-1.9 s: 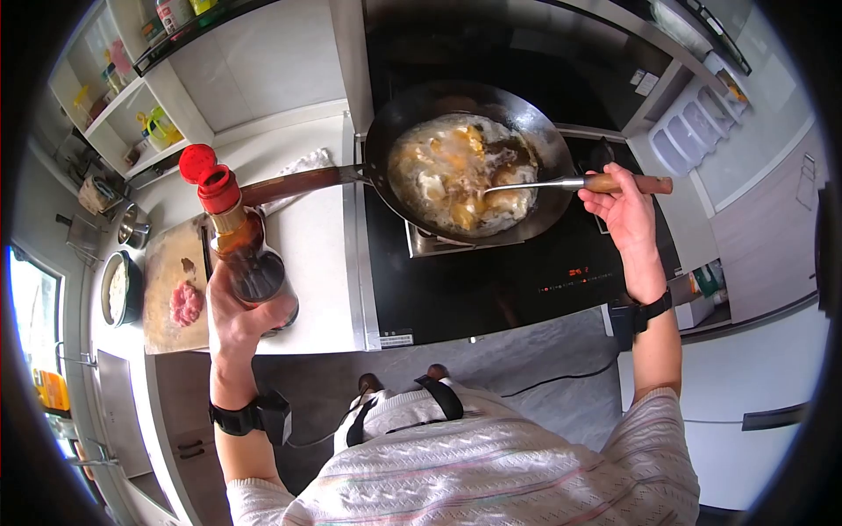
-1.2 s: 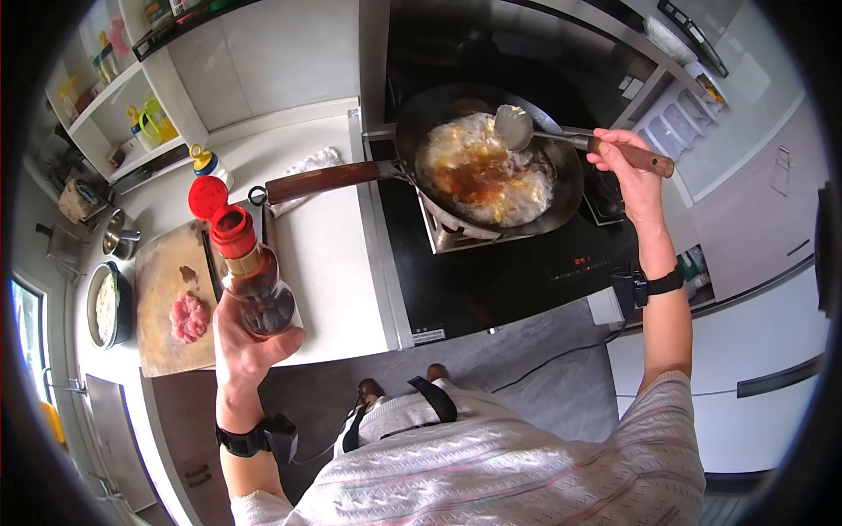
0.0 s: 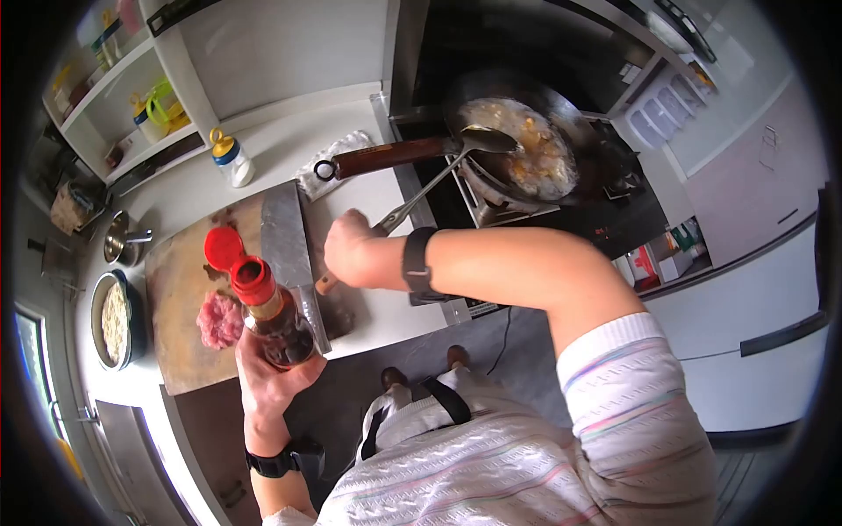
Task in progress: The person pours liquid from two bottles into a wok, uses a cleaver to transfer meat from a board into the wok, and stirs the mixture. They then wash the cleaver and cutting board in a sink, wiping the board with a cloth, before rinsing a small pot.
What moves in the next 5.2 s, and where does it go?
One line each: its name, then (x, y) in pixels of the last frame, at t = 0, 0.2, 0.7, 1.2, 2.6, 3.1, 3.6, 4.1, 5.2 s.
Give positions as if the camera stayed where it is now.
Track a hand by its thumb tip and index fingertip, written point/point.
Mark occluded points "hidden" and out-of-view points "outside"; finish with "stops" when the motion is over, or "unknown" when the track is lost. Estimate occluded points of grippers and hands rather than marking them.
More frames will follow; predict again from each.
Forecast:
red-capped dark sauce bottle: (276, 325) (288, 329) (324, 322) (462, 285) outside outside outside outside outside
left hand: (321, 364)/(293, 310) (331, 368)/(298, 315) (357, 366)/(334, 318) (478, 341)/(459, 294) outside outside outside outside outside
right hand: (369, 267)/(360, 259) (364, 270)/(356, 261) (335, 175)/(304, 228) (498, 274)/(500, 195) (592, 214)/(587, 198) (581, 205)/(575, 190) (587, 218)/(582, 205) (589, 231)/(585, 218) unknown

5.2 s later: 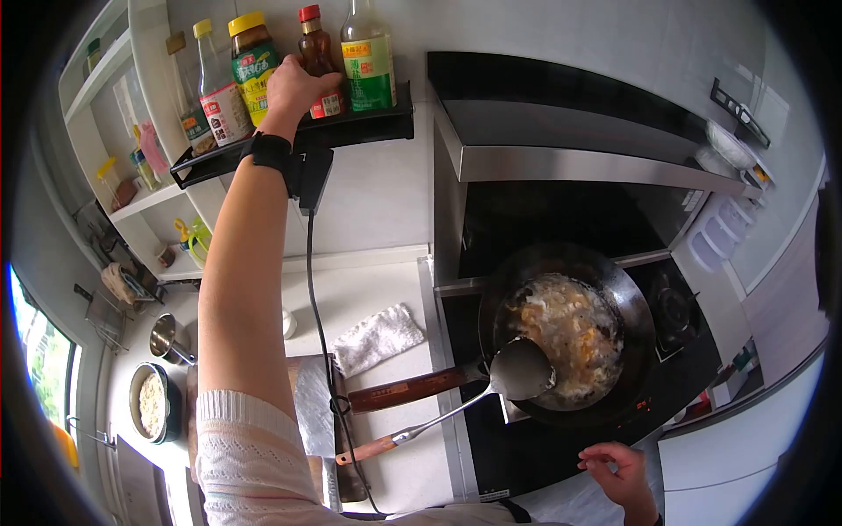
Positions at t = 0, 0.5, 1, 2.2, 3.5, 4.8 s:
red-capped dark sauce bottle: (318, 62) (317, 63) (317, 62) (314, 63) (319, 97) (319, 97)
left hand: (334, 78)/(300, 59) (325, 82)/(296, 55) (334, 79)/(305, 63) (330, 81)/(295, 67) (369, 479)/(363, 453) (297, 497)/(283, 482)

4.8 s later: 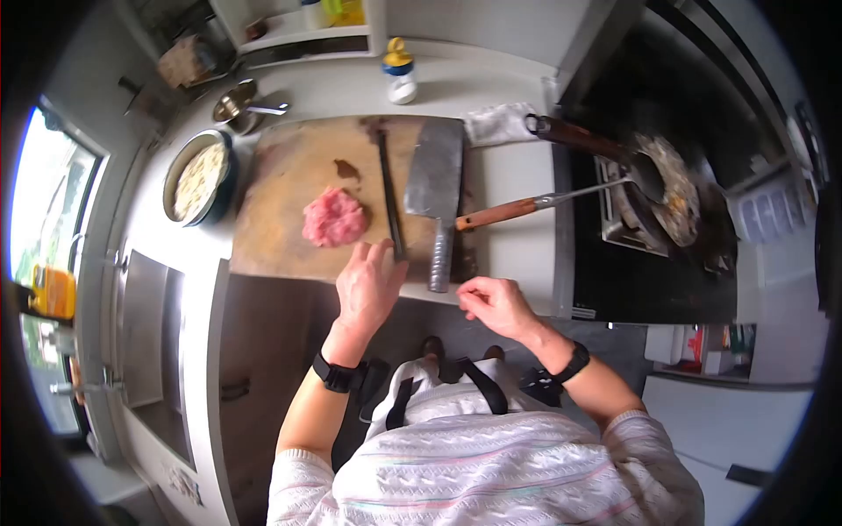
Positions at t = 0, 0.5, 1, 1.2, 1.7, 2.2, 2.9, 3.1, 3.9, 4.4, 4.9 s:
pair of black chopsticks: (389, 193) (401, 185) (365, 168) (308, 169) (305, 165) (297, 182) stops
steel cleaver: (435, 181) (435, 181) (436, 180) (435, 180) (427, 203) (374, 236) (391, 248) (496, 252) (726, 212) (740, 214) (746, 211)
pile of raw sliced meat: (334, 217) (334, 217) (334, 217) (334, 217) (334, 217) (337, 217) (357, 214) (470, 216) (709, 205) hidden hidden
left hand: (398, 269)/(386, 245) (386, 245)/(380, 219) (327, 234)/(327, 211) (281, 226)/(280, 205) (294, 237)/(287, 203) (324, 239)/(326, 191) (344, 238)/(349, 192) (448, 243)/(464, 180) (699, 191)/(698, 171) (703, 193)/(702, 184) (720, 201)/(716, 196)
right hand: (459, 295)/(455, 296) (447, 269)/(460, 265) (430, 257)/(455, 256) (426, 252)/(452, 243) (428, 281)/(434, 273) (381, 308)/(385, 307) (419, 334)/(425, 330) (539, 354)/(541, 348) (731, 267)/(731, 268) (742, 274)/(742, 274) (743, 274)/(743, 273)

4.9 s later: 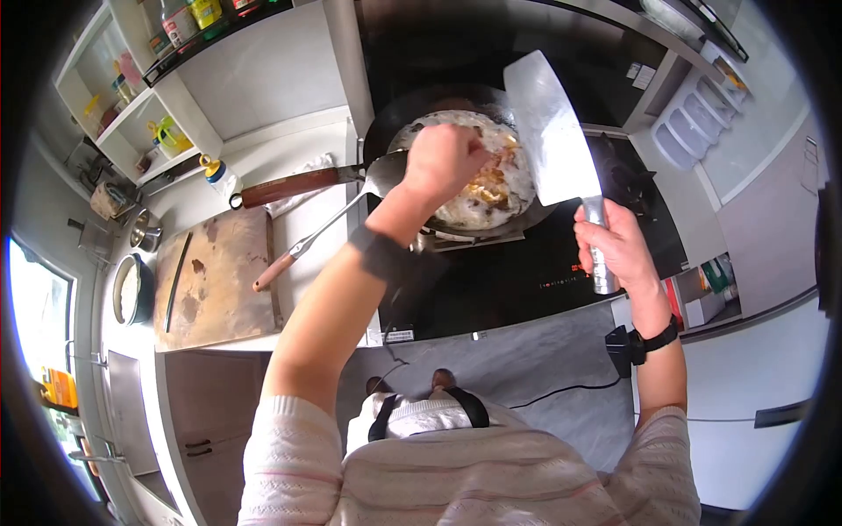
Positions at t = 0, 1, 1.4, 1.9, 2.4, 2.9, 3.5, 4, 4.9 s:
metal ladle with wooden handle: (321, 229) (321, 229) (321, 229) (321, 229) (321, 229) (306, 238) (389, 203) (586, 159) (554, 187)
steel cleaver: (554, 138) (211, 235) (211, 273) (213, 279) stops
left hand: (481, 152)/(478, 150) (204, 346)/(205, 344) (190, 359)/(191, 356) (197, 348)/(197, 346) (173, 319)/(174, 316) (193, 322)/(194, 318) (202, 323)/(202, 318) (225, 336)/(224, 332) (234, 335)/(234, 332)
right hand: (577, 224)/(580, 223) (237, 316)/(238, 304) (230, 307)/(231, 293) (234, 321)/(234, 306) (235, 303)/(234, 296) (262, 280)/(265, 286) (341, 248)/(343, 217) (599, 174)/(602, 161) (605, 188)/(596, 188)

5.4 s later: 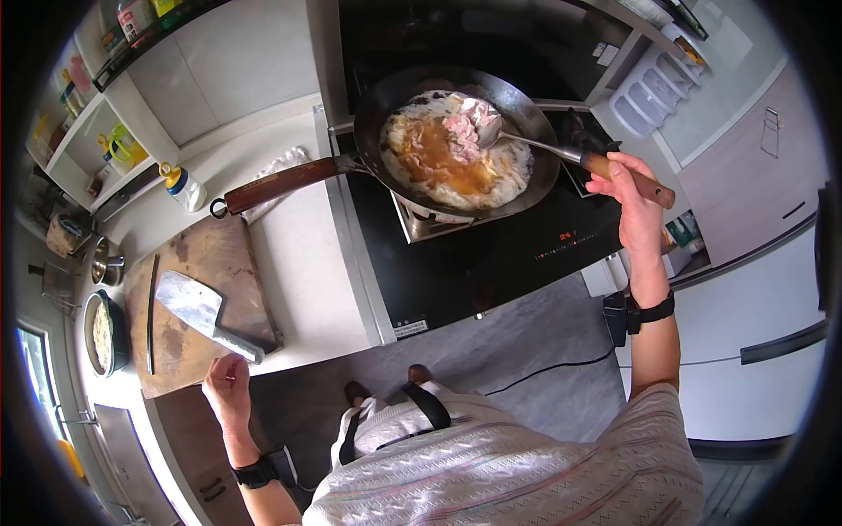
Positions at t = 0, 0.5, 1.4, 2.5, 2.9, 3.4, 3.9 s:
metal ladle with wooden handle: (559, 151) (548, 155) (564, 149) (494, 180) (300, 257) (310, 257) (326, 255)
pile of raw sliced meat: (468, 130) (454, 132) (435, 160) (435, 160) hidden hidden hidden
right hand: (618, 163)/(613, 153) (602, 160)/(598, 151) (619, 140)/(613, 138) (515, 273)/(518, 262) (274, 349)/(239, 322) (277, 326)/(263, 315) (290, 324)/(282, 315)

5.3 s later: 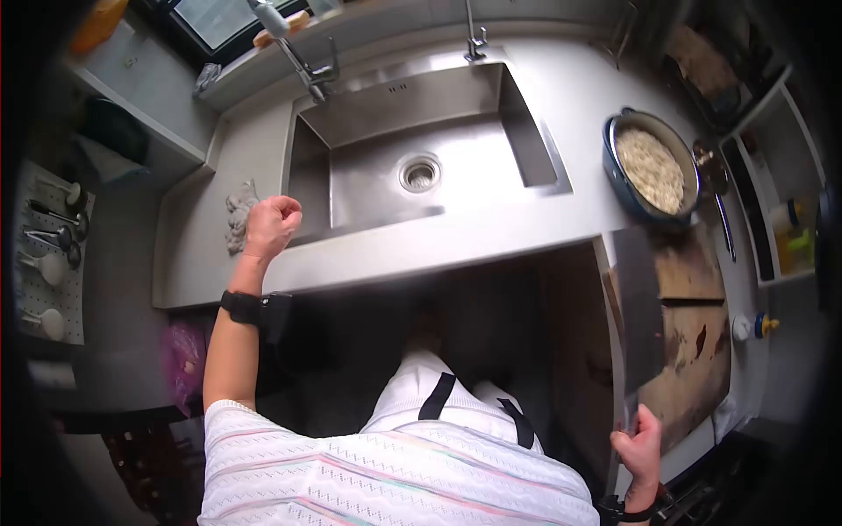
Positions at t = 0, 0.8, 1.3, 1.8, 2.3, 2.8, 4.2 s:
steel cleaver: (638, 316) (331, 156) (328, 143) (339, 128) (339, 138) (345, 147) (342, 168)
gray scouring sponge: hidden outside outside outside outside (364, 128) (344, 149)
chrome faucet lever: (331, 60) (331, 60) (320, 59) (311, 56) stops
left hand: (296, 213)/(295, 209) (331, 182)/(336, 189) (319, 168)/(322, 173) (328, 154)/(330, 160) (330, 156)/(332, 162) (334, 169)/(336, 166) (330, 193)/(333, 180)
right hand: (616, 434)/(623, 427) (373, 103)/(367, 99) (347, 47)/(331, 50) outside outside (379, 133)/(380, 131) (346, 162)/(343, 158)

